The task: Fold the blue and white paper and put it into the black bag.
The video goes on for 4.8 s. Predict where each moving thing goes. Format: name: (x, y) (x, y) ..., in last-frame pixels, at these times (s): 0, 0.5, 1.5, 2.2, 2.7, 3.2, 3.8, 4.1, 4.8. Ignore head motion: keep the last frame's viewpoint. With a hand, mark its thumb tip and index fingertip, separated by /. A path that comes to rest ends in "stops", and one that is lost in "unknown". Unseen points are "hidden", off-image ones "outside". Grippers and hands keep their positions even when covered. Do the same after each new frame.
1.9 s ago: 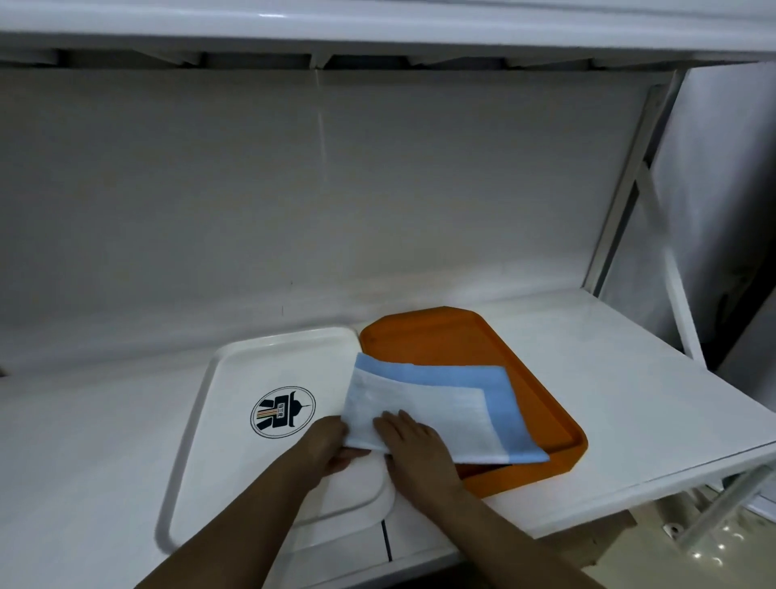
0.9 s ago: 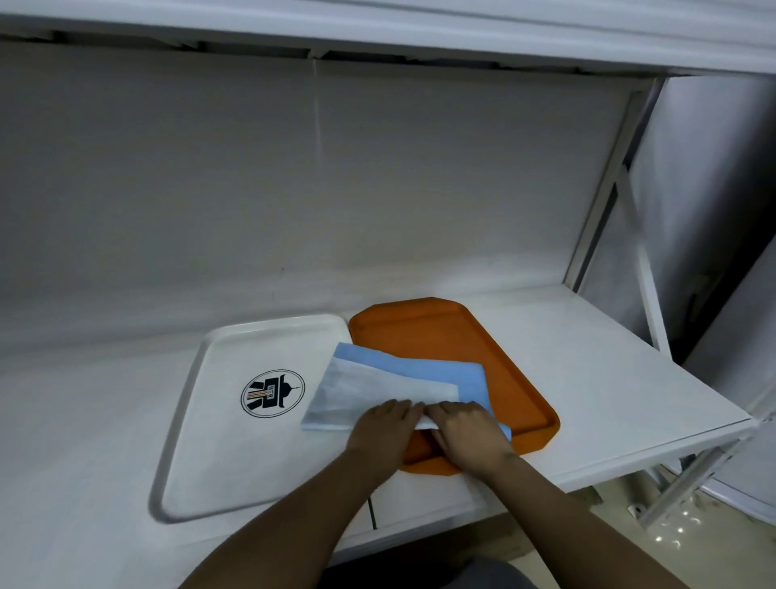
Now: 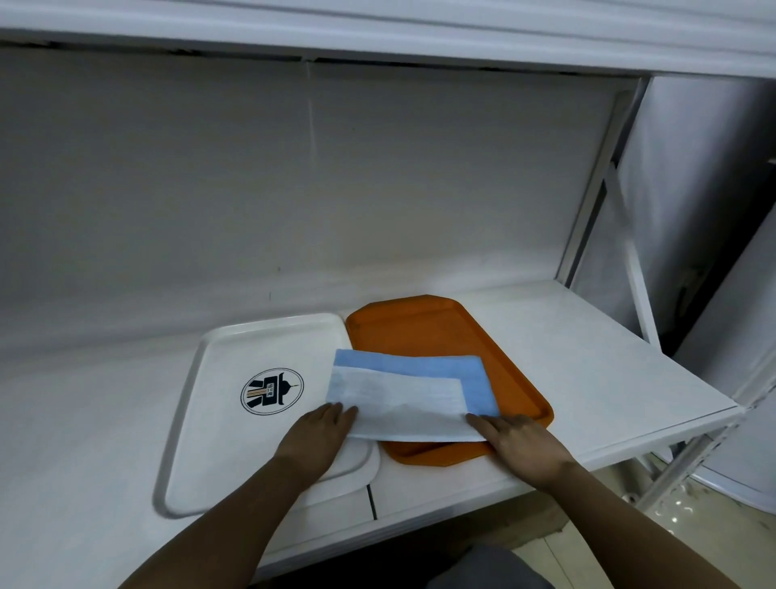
blue and white paper: (410, 396) (413, 396) (417, 407) (415, 307) (412, 419) (412, 423) (419, 382) (420, 395) (432, 389)
left hand: (316, 481)/(339, 432) (321, 461)/(340, 439) (335, 419)/(345, 419) (324, 303)/(340, 287) (357, 473)/(364, 464) (339, 479)/(361, 409) (369, 387)/(360, 385) (373, 396)/(359, 367) (378, 380)/(377, 370)
right hand: (497, 467)/(476, 428) (416, 453)/(419, 425) (450, 426)/(432, 411) (462, 312)/(449, 295) (459, 440)/(444, 413) (484, 435)/(465, 431) (471, 375)/(471, 370) (474, 385)/(478, 369) (482, 376)/(496, 358)

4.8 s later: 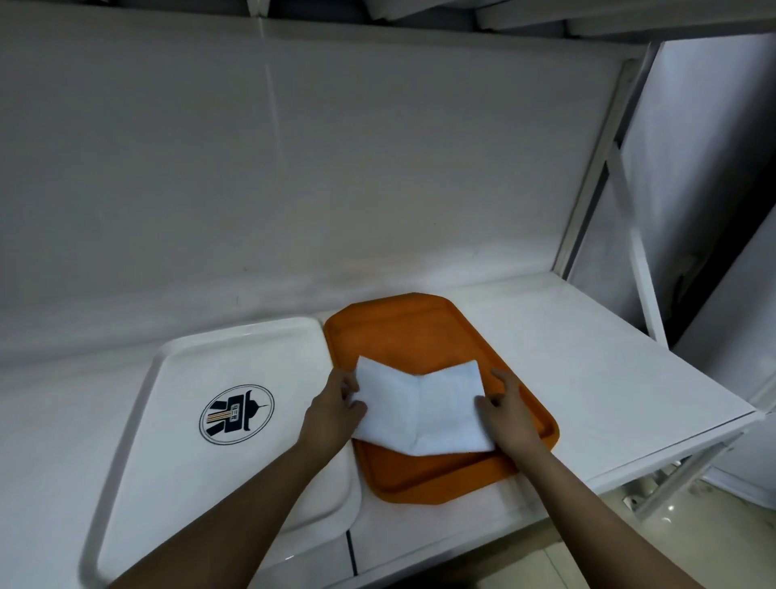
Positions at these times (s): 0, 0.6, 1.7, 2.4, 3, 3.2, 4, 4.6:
blue and white paper: (421, 408) (380, 399) (390, 389) (381, 464) (418, 441) (410, 433) (388, 419) (423, 346)
left hand: (359, 400)/(357, 390) (325, 343)/(330, 339) (307, 349)/(296, 359) (401, 359)/(381, 387) (328, 417)/(337, 420) (323, 452)/(336, 446) (364, 364)/(378, 351) (388, 321)/(390, 311)
right hand: (478, 391)/(494, 368) (462, 365)/(464, 364) (456, 333)/(462, 333) (417, 311)/(425, 340) (469, 317)/(459, 340) (448, 314)/(451, 347) (496, 295)/(458, 306) (465, 317)/(457, 295)

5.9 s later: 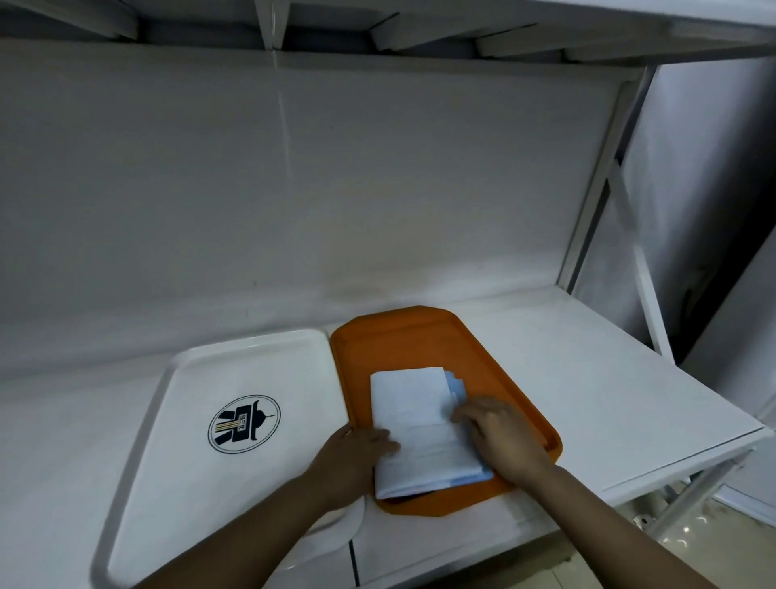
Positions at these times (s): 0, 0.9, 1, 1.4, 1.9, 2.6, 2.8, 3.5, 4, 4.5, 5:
blue and white paper: (424, 432) (418, 421) (418, 423) (415, 421) (419, 423) (419, 419) (422, 423) (429, 417) (411, 416) stops
left hand: (375, 468)/(396, 451) (398, 450)/(392, 402) (400, 453)/(395, 412) (377, 477)/(396, 433) (393, 486)/(401, 466) (388, 437)/(386, 427) (389, 439)/(392, 429) (417, 412)/(401, 375) (410, 406)/(392, 371) (407, 410)/(390, 371) (398, 449)/(403, 399)
right hand: (470, 416)/(450, 417) (412, 485)/(405, 440) (416, 483)/(410, 449) (432, 466)/(432, 457) (426, 485)/(421, 466) (446, 423)/(447, 396) (444, 440)/(439, 417) (458, 397)/(471, 376) (417, 402)/(421, 386) (417, 407)/(432, 379) (418, 449)/(408, 399)

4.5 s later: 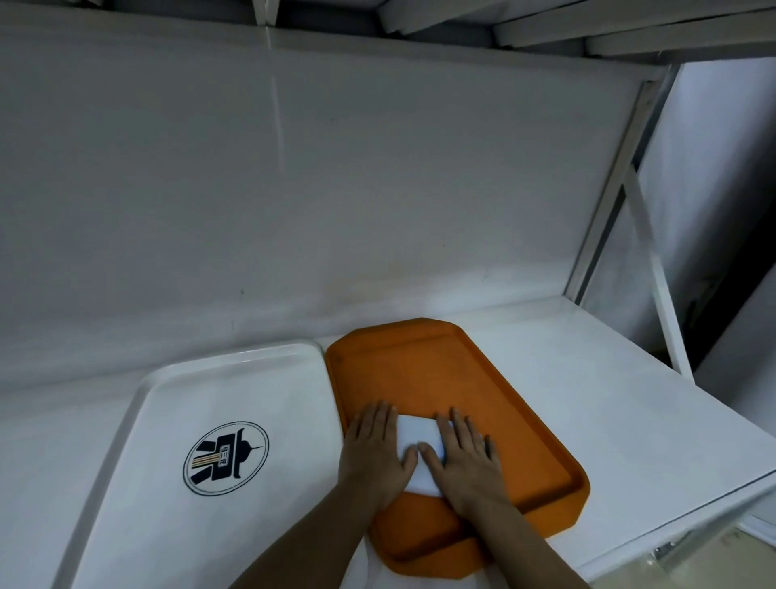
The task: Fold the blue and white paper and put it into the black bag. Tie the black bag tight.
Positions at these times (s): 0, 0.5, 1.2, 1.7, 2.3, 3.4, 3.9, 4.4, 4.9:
blue and white paper: (420, 451) (415, 447) (409, 413) (338, 433) outside outside outside outside outside
left hand: (418, 448)/(394, 395) (405, 491)/(409, 429) (387, 424)/(388, 394) (276, 434)/(266, 426) outside outside outside outside outside
right hand: (429, 444)/(440, 404) (428, 490)/(415, 429) (434, 425)/(419, 397) (359, 441)/(340, 384) outside/(200, 541) outside outside outside outside

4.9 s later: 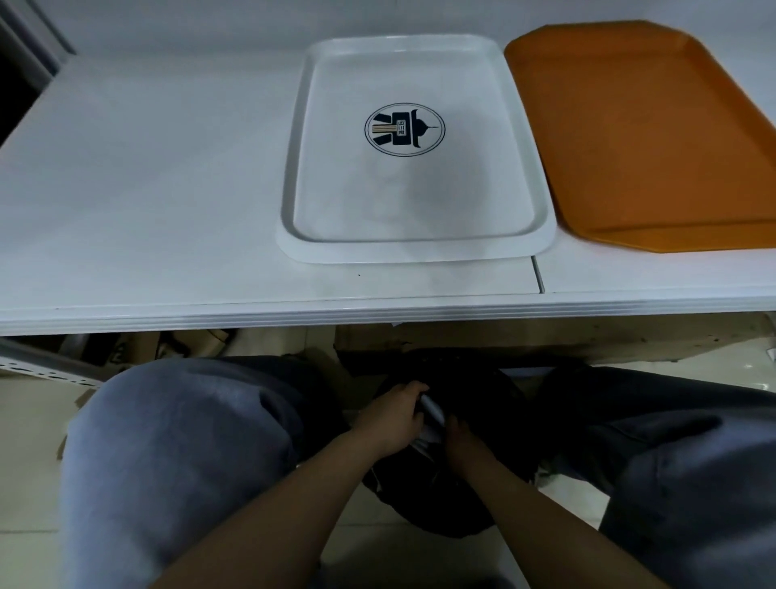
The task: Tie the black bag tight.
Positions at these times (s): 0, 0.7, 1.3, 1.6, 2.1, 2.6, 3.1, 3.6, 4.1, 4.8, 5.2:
blue and white paper: (429, 415) (439, 431) stops
black plastic bag: (444, 452) (446, 462) (500, 470) (498, 455) (475, 455) (472, 457) (484, 458) (467, 454) (452, 451) (445, 461) (453, 462)
left hand: (421, 406)/(427, 379) (439, 411)/(440, 415) (496, 370)/(496, 387) (529, 375)/(518, 362) (514, 383)/(521, 364) (506, 392)/(515, 378) (498, 374)/(519, 339) (411, 409)/(433, 380) (409, 355)/(417, 348) (386, 385)/(380, 379) (362, 420)/(368, 425)
right hand: (435, 434)/(446, 406) (446, 412)/(453, 428) (537, 371)/(536, 395) (541, 371)/(542, 368) (527, 388)/(520, 394) (522, 395)/(518, 395) (520, 372)/(509, 367) (530, 389)/(528, 377) (480, 355)/(474, 346) (448, 408)/(440, 396) (494, 408)/(514, 356)

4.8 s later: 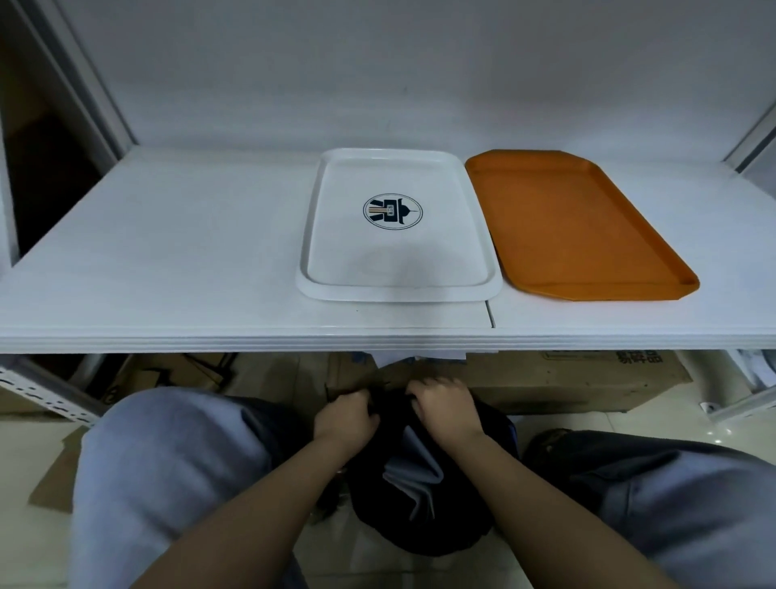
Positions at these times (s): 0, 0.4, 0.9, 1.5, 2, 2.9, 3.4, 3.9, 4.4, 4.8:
black plastic bag: (422, 474) (428, 474) (430, 472) (431, 469) (432, 469) (423, 476) (427, 470) (424, 453) stops
left hand: (373, 408)/(367, 405) (351, 438)/(355, 446) (373, 482)/(366, 477) (351, 488)/(360, 497) (352, 510)/(359, 514) (385, 550)/(379, 548) (372, 523)/(374, 531) (351, 456)/(337, 452) (346, 409)/(352, 408) (375, 403)/(357, 394)
right hand: (424, 431)/(418, 417) (462, 430)/(478, 387) (484, 475)/(504, 478) (497, 476)/(498, 477) (507, 473)/(521, 473) (480, 548)/(483, 515) (510, 486)/(511, 499) (513, 420)/(511, 433) (490, 417)/(496, 426) (488, 414)/(502, 400)

